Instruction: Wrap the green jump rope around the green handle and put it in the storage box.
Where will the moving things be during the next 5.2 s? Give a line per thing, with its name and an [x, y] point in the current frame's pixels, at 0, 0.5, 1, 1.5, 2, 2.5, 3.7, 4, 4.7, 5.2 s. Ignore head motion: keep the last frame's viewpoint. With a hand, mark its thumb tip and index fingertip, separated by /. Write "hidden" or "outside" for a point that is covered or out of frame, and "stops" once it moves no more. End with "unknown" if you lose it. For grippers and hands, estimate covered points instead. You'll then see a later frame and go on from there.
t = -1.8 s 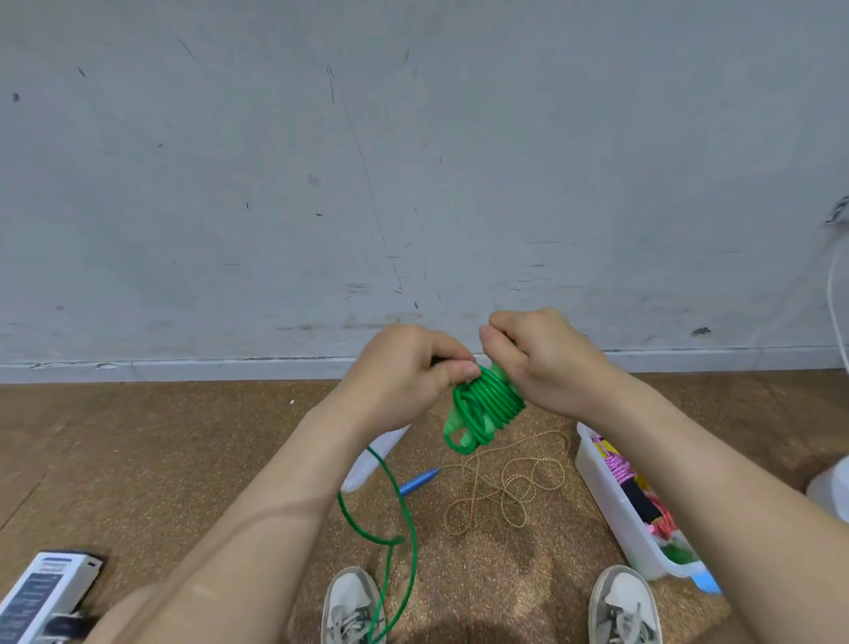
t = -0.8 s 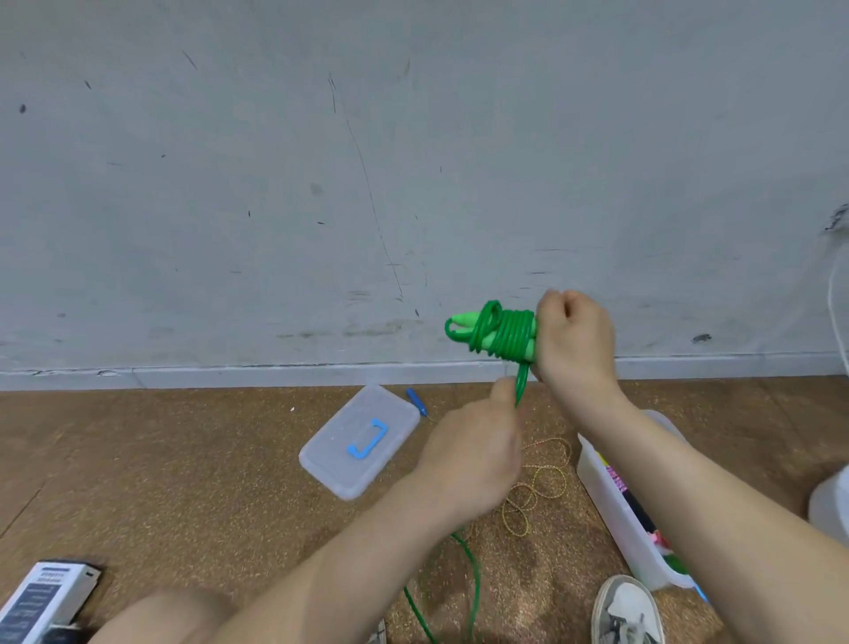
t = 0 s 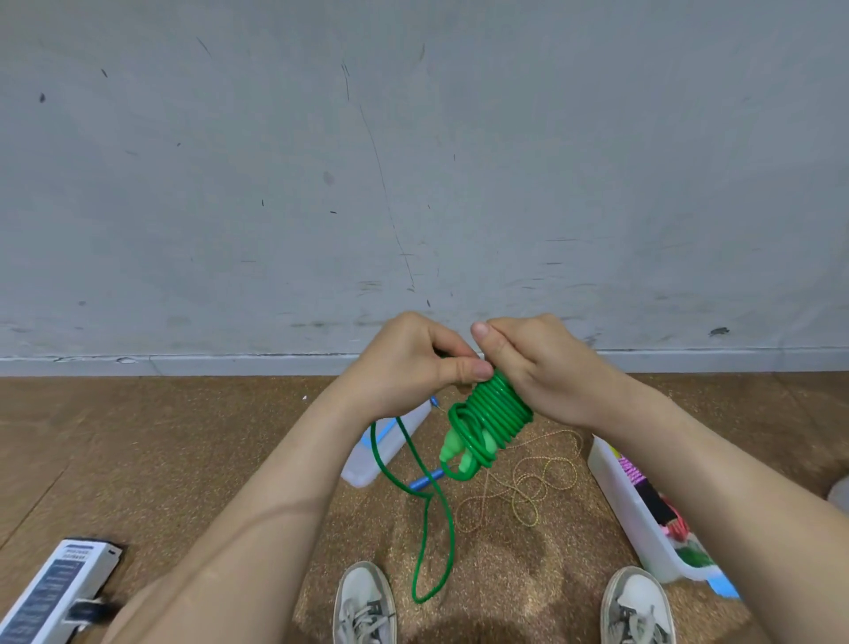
green jump rope with green handles: [492, 416] [504, 348] [523, 346] [498, 397] [518, 338] [526, 346] [483, 391] [481, 367] [514, 332] [502, 343]
left hand: [493, 368]/[489, 373] [499, 351]/[501, 377] [499, 376]/[486, 376] [478, 376]/[478, 368] [488, 339]/[496, 342] [489, 379]/[494, 377] [477, 333]/[466, 345] [467, 326]/[462, 336] [479, 320]/[467, 276] [495, 300]/[497, 266]
right hand: [473, 326]/[494, 373] [517, 281]/[524, 318] [547, 280]/[563, 303] [467, 323]/[514, 340] [543, 271]/[548, 310] [552, 278]/[566, 309] [454, 362]/[450, 367] [467, 331]/[457, 314] [506, 299]/[480, 309] [492, 297]/[467, 332]

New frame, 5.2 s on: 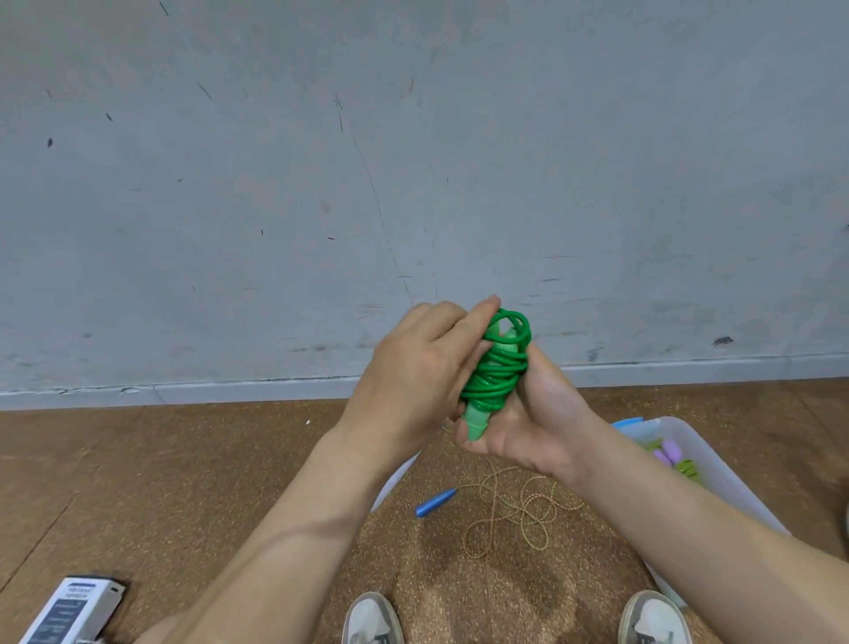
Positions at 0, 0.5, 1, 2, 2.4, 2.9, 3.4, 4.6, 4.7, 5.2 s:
green jump rope with green handles: [496, 369] [497, 364] [492, 368] [493, 361] [473, 410] [495, 395] [500, 371] [724, 506] [729, 521] [712, 566]
left hand: [486, 328]/[488, 293] [478, 319]/[464, 275] [470, 332]/[467, 308] [472, 354]/[465, 356] [462, 370]/[444, 391] [502, 392]/[490, 380] [478, 376]/[473, 363] [719, 523]/[695, 504] [723, 530]/[692, 513] [684, 543]/[682, 549]
right hand: [485, 322]/[462, 359] [487, 321]/[452, 347] [484, 339]/[461, 361] [482, 347]/[485, 337] [463, 448]/[476, 385] [470, 418]/[489, 408] [522, 356]/[515, 362] [742, 485]/[741, 493] [749, 506]/[745, 505] [725, 545]/[717, 530]

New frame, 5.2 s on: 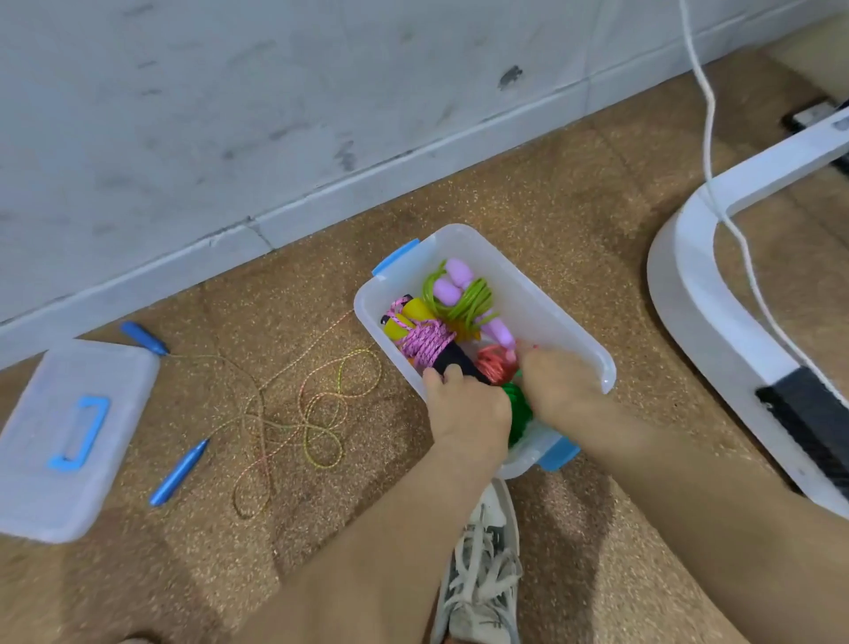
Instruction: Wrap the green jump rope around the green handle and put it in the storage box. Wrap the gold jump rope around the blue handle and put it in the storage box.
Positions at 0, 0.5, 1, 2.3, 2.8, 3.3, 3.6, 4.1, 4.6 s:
green jump rope with green handles: [516, 410] [496, 422] stops
gold jump rope with blue handles: [285, 418] [285, 418] [282, 424] outside hidden outside outside outside outside
left hand: [478, 407]/[480, 409] [414, 401]/[434, 404] [314, 528]/[317, 482] unknown
right hand: [530, 372]/[522, 354] [470, 349]/[456, 357] [353, 471]/[317, 427] unknown

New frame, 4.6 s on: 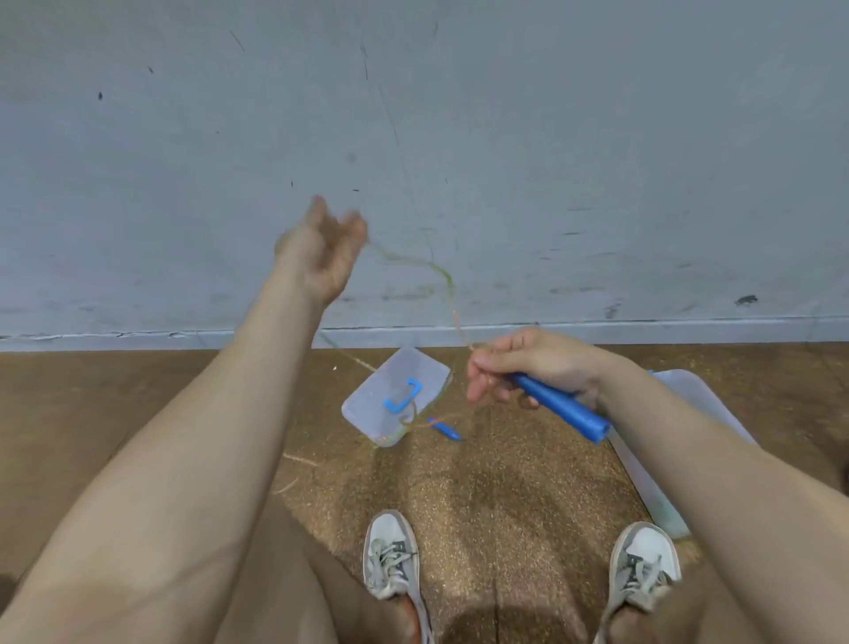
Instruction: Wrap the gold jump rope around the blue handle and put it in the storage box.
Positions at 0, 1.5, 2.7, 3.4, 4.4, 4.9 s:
gold jump rope with blue handles: [531, 388] [547, 466] [495, 328] [485, 266] [488, 343] [486, 331]
left hand: [330, 206]/[340, 213] [316, 252]/[343, 248] [490, 280]/[488, 291] [456, 215]/[463, 264] [490, 340]/[482, 328] [497, 299]/[477, 332]
right hand: [471, 362]/[472, 379] [448, 427]/[445, 453] [464, 285]/[444, 314] [469, 273]/[463, 286] [464, 360]/[501, 365] [475, 351]/[497, 367]

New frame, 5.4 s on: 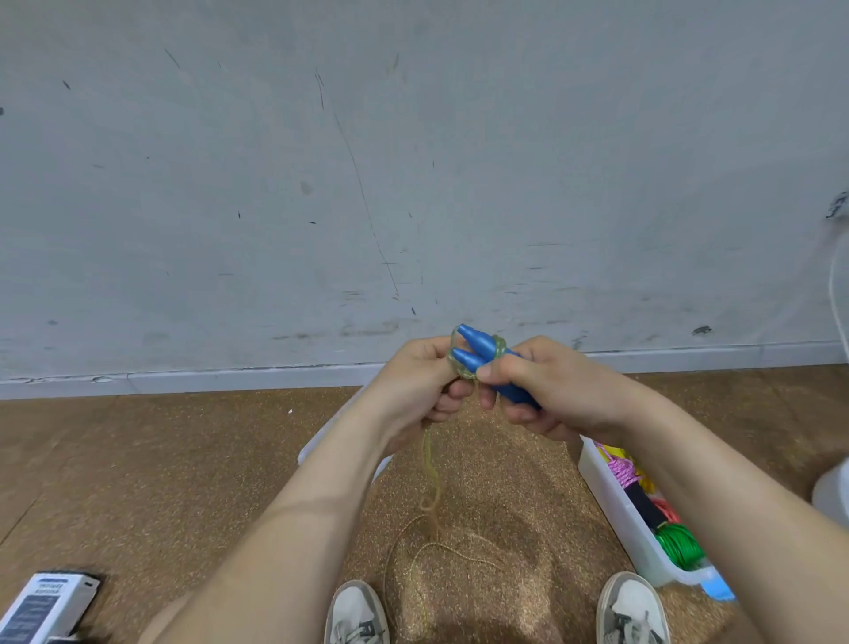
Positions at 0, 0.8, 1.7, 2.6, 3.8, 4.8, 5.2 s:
gold jump rope with blue handles: [490, 357] [486, 446] [479, 385] [502, 357] [468, 435] [503, 376] [497, 436]
left hand: [476, 357]/[492, 371] [481, 427]/[489, 413] [494, 354]/[483, 389] [482, 369]/[488, 366] [481, 411]/[466, 413] [496, 392]/[497, 389] [507, 414]/[510, 401]
right hand: [474, 371]/[487, 402] [489, 469]/[517, 474] [471, 414]/[499, 424] [492, 396]/[509, 391] [486, 433]/[485, 428] [512, 394]/[522, 375] [518, 461]/[515, 437]

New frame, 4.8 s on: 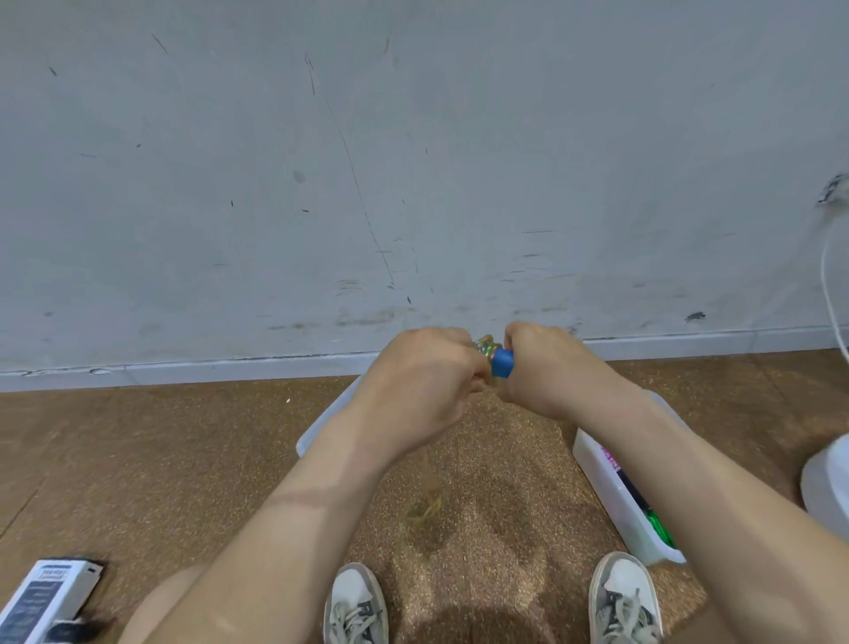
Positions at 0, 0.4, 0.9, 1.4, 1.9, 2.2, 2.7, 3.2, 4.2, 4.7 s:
gold jump rope with blue handles: [494, 359] [487, 417] [479, 407] [511, 313] [502, 376] [480, 402] [509, 336] [493, 355] [494, 338] [492, 356]
left hand: [486, 373]/[488, 371] [496, 394]/[500, 382] [498, 357]/[472, 396] [494, 344]/[500, 379] [494, 372]/[490, 366] [482, 362]/[484, 362] [502, 357]/[513, 386] [504, 386]/[506, 369] [481, 368]/[491, 378] [505, 393]/[503, 392]
right hand: [503, 377]/[513, 358] [508, 441]/[505, 417] [504, 449]/[482, 421] [535, 270]/[522, 314] [507, 322]/[529, 354] [477, 311]/[505, 357] [539, 280]/[539, 321] [509, 305]/[511, 333] [529, 295]/[526, 329] [529, 305]/[526, 331]

